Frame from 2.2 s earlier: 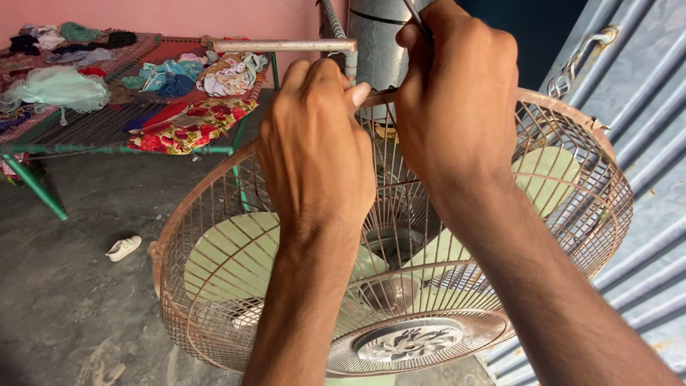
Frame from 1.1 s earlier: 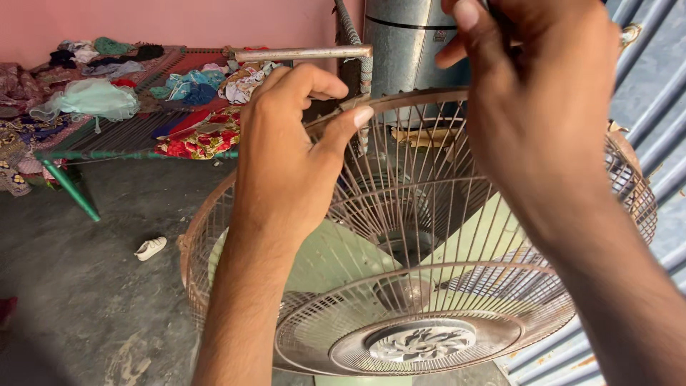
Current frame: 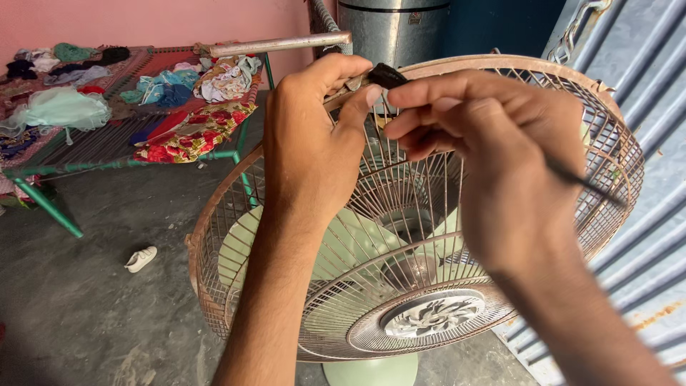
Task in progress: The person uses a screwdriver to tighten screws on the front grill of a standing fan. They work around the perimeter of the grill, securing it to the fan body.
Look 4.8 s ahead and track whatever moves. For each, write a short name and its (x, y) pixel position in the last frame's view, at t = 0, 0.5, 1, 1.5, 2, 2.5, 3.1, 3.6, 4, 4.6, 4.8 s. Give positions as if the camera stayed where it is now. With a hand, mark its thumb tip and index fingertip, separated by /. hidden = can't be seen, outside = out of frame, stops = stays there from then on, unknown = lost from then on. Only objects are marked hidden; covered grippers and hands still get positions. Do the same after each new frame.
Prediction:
black-handled screwdriver: (493, 131) (459, 152) (419, 154) (397, 90) (503, 71) (397, 77) (392, 85) (390, 85) (511, 114) (515, 79) (513, 53)
standing fan with green blades and wire grill: (413, 225) (416, 226) (409, 218) (411, 220) (408, 224) (402, 227) (397, 229) (390, 230) (387, 231) (387, 227) (392, 229)
left hand: (373, 89)/(371, 64) (368, 102)/(387, 58) (365, 96)/(387, 53) (356, 78)/(359, 27) (375, 88)/(376, 83) (373, 87)/(371, 109) (371, 93)/(367, 87) (373, 95)/(378, 110) (374, 100)/(371, 97) (371, 90)/(377, 77) (369, 95)/(376, 87)
right hand: (462, 94)/(400, 93) (423, 167)/(390, 102) (402, 89)/(389, 122) (419, 83)/(413, 118) (424, 75)/(434, 73) (408, 52)/(448, 47) (418, 74)/(448, 51) (418, 52)/(444, 69) (419, 94)/(414, 83) (427, 87)/(427, 77) (436, 63)/(428, 71)

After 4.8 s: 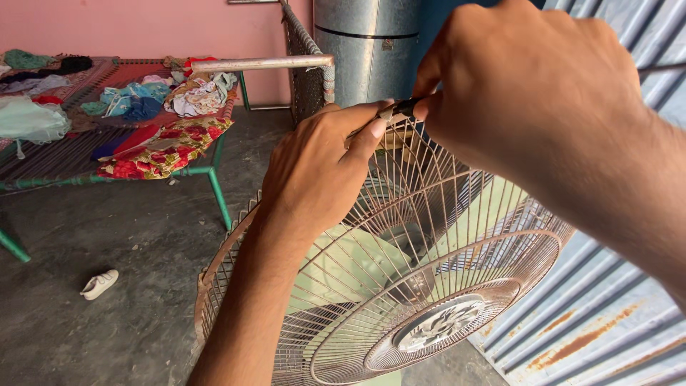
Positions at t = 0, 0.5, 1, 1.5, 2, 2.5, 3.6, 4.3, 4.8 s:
black-handled screwdriver: (520, 90) (511, 109) (516, 109) (502, 150) (576, 104) hidden (427, 183) (417, 169) (405, 172)
left hand: (380, 121)/(382, 112) (380, 124)/(382, 127) (383, 126)/(384, 128) (381, 123)/(384, 116) (385, 120)/(384, 114) (352, 135)/(326, 129) (314, 117)/(317, 148) (309, 122)/(314, 161) (310, 121)/(315, 164)
right hand: (447, 95)/(438, 101) (437, 109)/(432, 108) (430, 108)/(433, 104) (435, 124)/(428, 118) (543, 43)/(509, 72) (560, 125)/(548, 133) (444, 188)/(408, 194) (424, 184)/(411, 179) (420, 201)/(407, 172)

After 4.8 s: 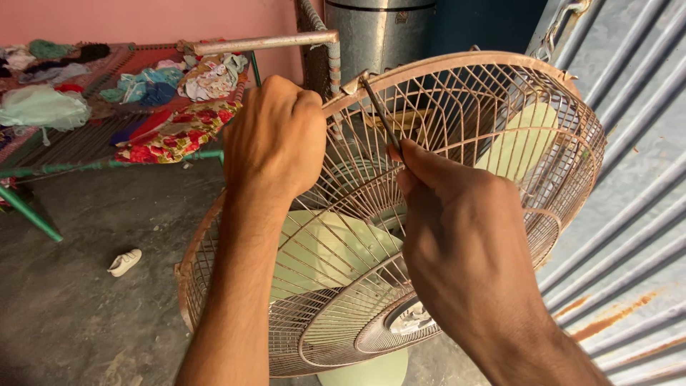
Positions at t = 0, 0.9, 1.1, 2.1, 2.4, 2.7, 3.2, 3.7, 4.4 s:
black-handled screwdriver: (398, 148) (497, 209) (570, 228) (574, 144) (566, 140) (560, 148) (564, 137) (582, 132) (561, 143)
standing fan with green blades and wire grill: (391, 225) (405, 225) (413, 224) (427, 222) (420, 223) (422, 218) (415, 221) (412, 221) (411, 225)
left hand: (304, 98)/(311, 144) (313, 95)/(312, 129) (309, 61)/(310, 61) (503, 95)/(485, 94) (485, 101)/(486, 93) (490, 91)/(490, 85) (489, 96)/(493, 92) (490, 97)/(490, 93) (490, 96)/(488, 80)
right hand: (413, 178)/(400, 148) (512, 235)/(493, 222) (571, 254)/(554, 242) (587, 160)/(553, 128) (579, 148)/(552, 146) (562, 159)/(552, 148) (578, 150)/(560, 144) (595, 142)/(571, 137) (575, 162)/(564, 146)

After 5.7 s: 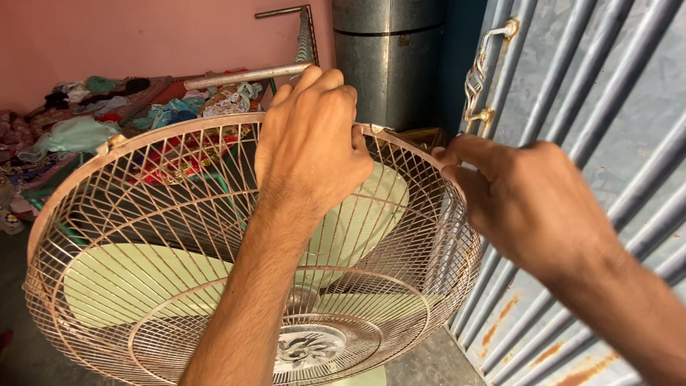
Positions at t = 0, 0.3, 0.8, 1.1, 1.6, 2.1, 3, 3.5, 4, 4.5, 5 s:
black-handled screwdriver: (444, 165) (438, 168) (410, 180) (452, 153) (450, 158) (414, 183) (436, 167) (433, 177) (444, 141) (406, 159) (401, 153)
standing fan with green blades and wire grill: (273, 263) (272, 261) (269, 264) (270, 257) (266, 254) (266, 254) (261, 257) (263, 259) (263, 254) (264, 248) (267, 249)
left hand: (346, 133)/(342, 122) (344, 133)/(342, 122) (339, 135)/(338, 126) (341, 138)/(342, 128) (340, 139)/(343, 132) (339, 138)/(337, 133) (339, 138)/(340, 129) (341, 140)/(338, 131) (335, 145)/(337, 133) (340, 146)/(342, 135) (345, 139)/(344, 128)
right hand: (454, 167)/(448, 163) (442, 181)/(439, 182) (414, 189)/(411, 186) (469, 162)/(464, 152) (474, 162)/(464, 160) (414, 196)/(415, 192) (449, 179)/(449, 184) (430, 187)/(432, 197) (466, 153)/(467, 154) (412, 178)/(412, 169) (415, 172)/(409, 164)

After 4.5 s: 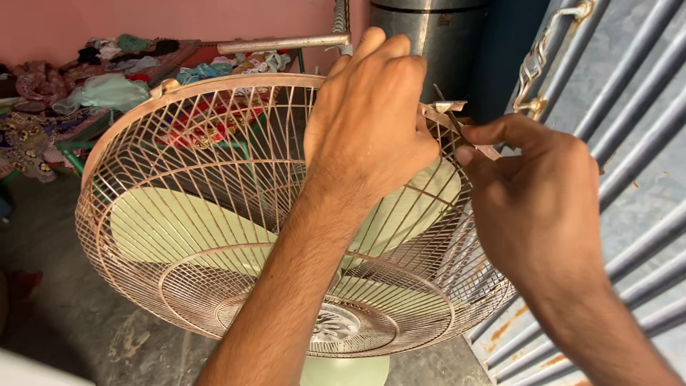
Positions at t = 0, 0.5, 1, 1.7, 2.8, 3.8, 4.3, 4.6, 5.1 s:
black-handled screwdriver: (468, 143) (463, 135) (482, 146) (491, 142) (593, 317) (533, 280) (525, 279) (530, 270) (528, 291)
standing fan with green blades and wire grill: (305, 223) (308, 224) (306, 227) (301, 231) (363, 237) (343, 233) (347, 231) (351, 234) (339, 233)
left hand: (396, 123)/(401, 110) (403, 115)/(403, 103) (395, 118)/(401, 106) (404, 107)/(402, 96) (527, 221)/(538, 196) (484, 222)/(492, 214) (485, 227)/(493, 219) (486, 227)/(496, 220) (498, 226)/(504, 220)
right hand: (474, 163)/(472, 153) (478, 156)/(470, 148) (485, 152)/(476, 147) (501, 159)/(493, 154) (596, 325)/(574, 313) (541, 287)/(519, 271) (536, 280)/(510, 259) (543, 295)/(528, 254) (542, 280)/(505, 273)

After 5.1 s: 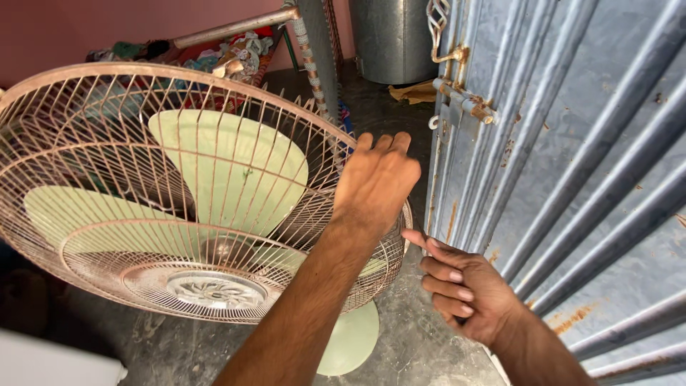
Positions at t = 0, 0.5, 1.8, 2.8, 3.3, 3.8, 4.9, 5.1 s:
black-handled screwdriver: (422, 250) (429, 230) (422, 230) (418, 274) (424, 252) (426, 188) (419, 284) (434, 231)
standing fan with green blades and wire grill: (212, 209) (218, 209) (205, 210) (207, 208) (206, 208) (196, 206) stops
left hand: (390, 187)/(394, 180) (384, 190)/(392, 181) (396, 187)/(398, 182) (389, 180)/(400, 171) (368, 166)/(352, 164) (369, 158)/(370, 149) (361, 158)/(362, 160) (366, 151)/(372, 155)
right hand: (432, 237)/(404, 233) (436, 239)/(426, 231) (425, 239)/(410, 245) (419, 277)/(408, 291) (418, 256)/(405, 262) (425, 187)/(413, 223) (419, 282)/(411, 313) (441, 236)/(431, 269)

